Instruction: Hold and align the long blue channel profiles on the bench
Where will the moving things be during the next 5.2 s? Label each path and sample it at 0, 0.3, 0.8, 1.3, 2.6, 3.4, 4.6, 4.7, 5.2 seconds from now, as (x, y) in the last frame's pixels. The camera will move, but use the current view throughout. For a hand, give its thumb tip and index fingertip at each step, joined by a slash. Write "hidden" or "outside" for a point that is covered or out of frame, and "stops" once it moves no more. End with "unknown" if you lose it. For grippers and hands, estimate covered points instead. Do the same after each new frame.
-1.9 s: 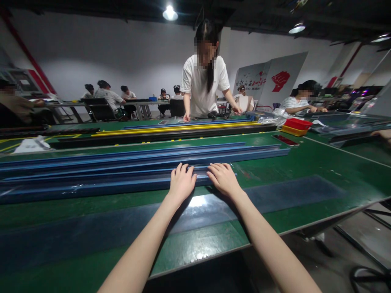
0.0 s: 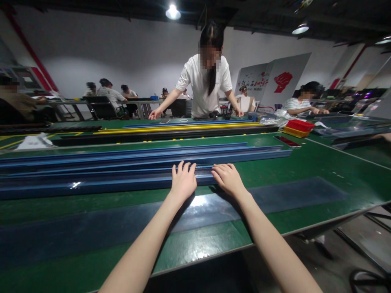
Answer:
left hand: (193, 175)/(196, 165) (187, 176)/(193, 166) (205, 177)/(204, 175) (202, 181)/(207, 176) (200, 181)/(206, 179) (199, 182)/(207, 179) (206, 181)/(205, 180) stops
right hand: (212, 172)/(211, 171) (224, 165)/(224, 168) (242, 161)/(239, 172) (239, 162)/(237, 172) (235, 166)/(234, 173) (232, 169)/(234, 176) stops

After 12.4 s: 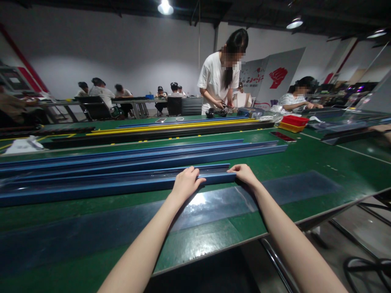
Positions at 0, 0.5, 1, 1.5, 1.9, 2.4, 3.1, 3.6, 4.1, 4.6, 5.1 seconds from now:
left hand: (204, 179)/(198, 179) (204, 179)/(197, 179) (205, 179)/(197, 179) (204, 180)/(199, 178) (205, 180)/(199, 180) (204, 180)/(199, 180) (204, 180)/(200, 178) (204, 180)/(200, 178) (204, 181)/(200, 178) (194, 182)/(189, 179) (194, 182)/(190, 178)
right hand: (228, 172)/(229, 174) (228, 171)/(228, 173) (227, 171)/(229, 174) (230, 167)/(230, 171) (230, 167)/(230, 172) (230, 167)/(230, 172) (229, 161)/(228, 171) (222, 169)/(225, 175) (218, 171)/(223, 175) (208, 179)/(211, 179) (214, 177)/(216, 178)

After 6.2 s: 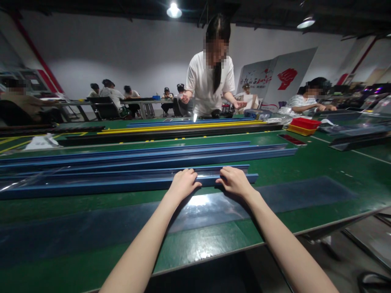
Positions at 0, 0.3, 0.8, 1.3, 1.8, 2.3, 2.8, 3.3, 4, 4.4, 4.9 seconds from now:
long blue channel profile: (141, 181) (147, 180) stops

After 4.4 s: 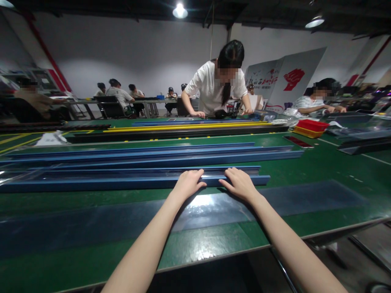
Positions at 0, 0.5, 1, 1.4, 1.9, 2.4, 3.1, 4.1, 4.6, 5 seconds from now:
long blue channel profile: (153, 178) (152, 179) (159, 178) (164, 177) (164, 177) (169, 178) (175, 178) stops
right hand: (219, 181)/(225, 180) (214, 181)/(219, 182) (225, 178)/(230, 181) (229, 177)/(233, 180) (216, 179)/(220, 180) (223, 178)/(227, 181) (224, 180)/(225, 178) (221, 180)/(218, 174) stops

